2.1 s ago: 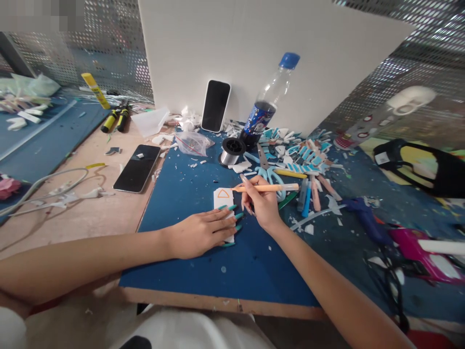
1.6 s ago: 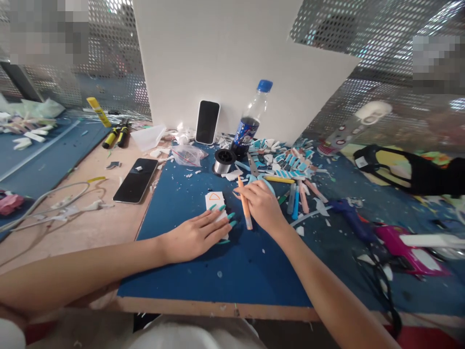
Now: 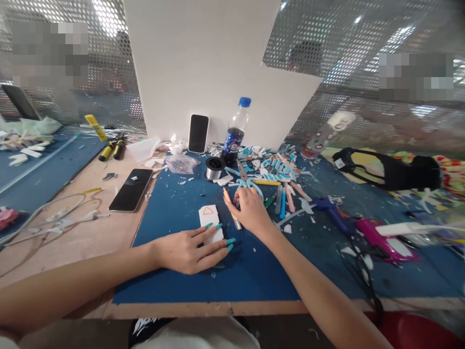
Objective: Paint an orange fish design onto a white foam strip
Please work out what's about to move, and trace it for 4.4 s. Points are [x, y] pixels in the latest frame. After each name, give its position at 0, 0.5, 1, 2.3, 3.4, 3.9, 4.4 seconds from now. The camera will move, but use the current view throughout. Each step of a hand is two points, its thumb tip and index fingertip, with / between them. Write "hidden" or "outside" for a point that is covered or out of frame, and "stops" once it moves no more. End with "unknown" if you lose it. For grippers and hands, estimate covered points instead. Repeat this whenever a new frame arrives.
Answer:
orange paint marker: [232, 208] [233, 210] [237, 186] [228, 197] [225, 196] [222, 198] [221, 198]
right hand: [229, 200]/[236, 203] [232, 208]/[221, 198] [229, 194]/[225, 190] [216, 200]/[212, 204] [214, 201]/[213, 207] [211, 203]/[211, 210] [211, 204]/[211, 209]

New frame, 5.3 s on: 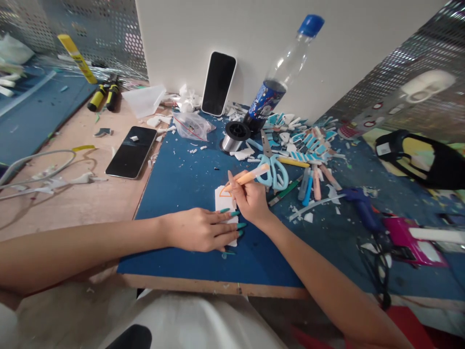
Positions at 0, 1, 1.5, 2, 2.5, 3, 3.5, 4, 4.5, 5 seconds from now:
orange paint marker: [246, 178] [300, 169] [284, 171] [276, 172] [287, 179] [286, 173] [275, 179] [261, 184] [259, 186] [259, 188]
white foam strip: [226, 214] [229, 207] [222, 166] [222, 161] [234, 201] [223, 202] [224, 210] stops
left hand: [228, 249]/[236, 234] [223, 238]/[241, 238] [195, 155]/[210, 152] [191, 153]/[201, 142] [218, 225]/[229, 225] [217, 238]/[240, 216] [230, 240]/[244, 225] [225, 243]/[244, 228] [226, 241]/[242, 234] [226, 243]/[243, 234]
right hand: [233, 181]/[229, 190] [288, 165]/[275, 171] [273, 163]/[267, 156] [253, 174]/[263, 157] [258, 177]/[276, 164] [272, 163]/[272, 158] [252, 169]/[255, 180] [236, 175]/[247, 190] [234, 176]/[244, 192] [233, 179]/[243, 193]

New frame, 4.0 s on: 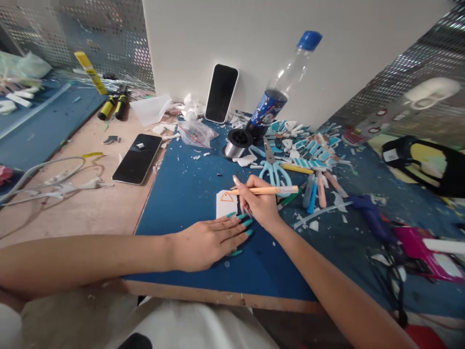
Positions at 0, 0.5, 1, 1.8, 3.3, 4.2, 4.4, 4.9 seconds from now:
left hand: [227, 251]/[247, 236] [229, 249]/[245, 241] [228, 251]/[246, 242] [230, 252]/[246, 247] stops
right hand: [238, 182]/[249, 196] [236, 183]/[246, 199] [235, 185]/[246, 200] [231, 190]/[244, 203] [234, 192]/[249, 204] [234, 192]/[246, 204] stops

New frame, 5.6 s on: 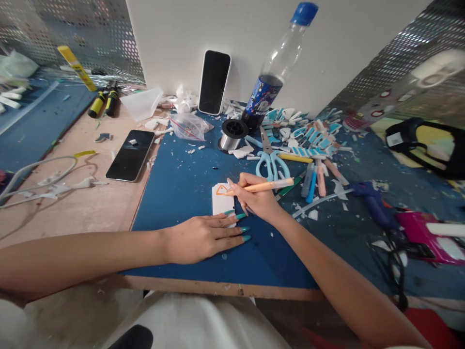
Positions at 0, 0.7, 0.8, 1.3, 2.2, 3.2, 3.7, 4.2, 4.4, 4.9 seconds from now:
orange paint marker: [259, 187] [265, 186] [265, 186] [271, 182] [257, 181] [262, 183] [264, 182] [263, 181] [264, 181] [257, 181]
right hand: [231, 184]/[246, 195] [235, 181]/[252, 194] [236, 180]/[253, 194] [242, 176]/[254, 190] [230, 175]/[240, 189] [233, 176]/[246, 192] [235, 177]/[249, 193] [235, 179]/[250, 194] [236, 178]/[250, 194] [230, 174]/[241, 190]

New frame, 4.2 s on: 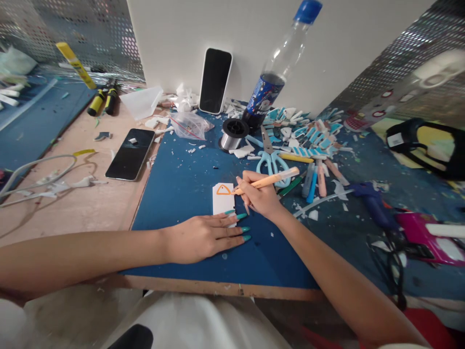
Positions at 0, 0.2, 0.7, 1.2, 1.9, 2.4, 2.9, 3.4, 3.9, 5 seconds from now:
orange paint marker: [264, 181] [265, 181] [258, 181] [256, 182] [255, 186] [256, 186] [256, 188] [255, 187] [258, 186] [259, 186]
right hand: [236, 179]/[251, 194] [237, 178]/[251, 194] [231, 174]/[241, 190] [228, 178]/[241, 192] [226, 183]/[237, 195] [227, 183]/[237, 195] [227, 184]/[239, 195] [226, 183]/[239, 196] [228, 182]/[242, 194] [229, 180]/[244, 193]

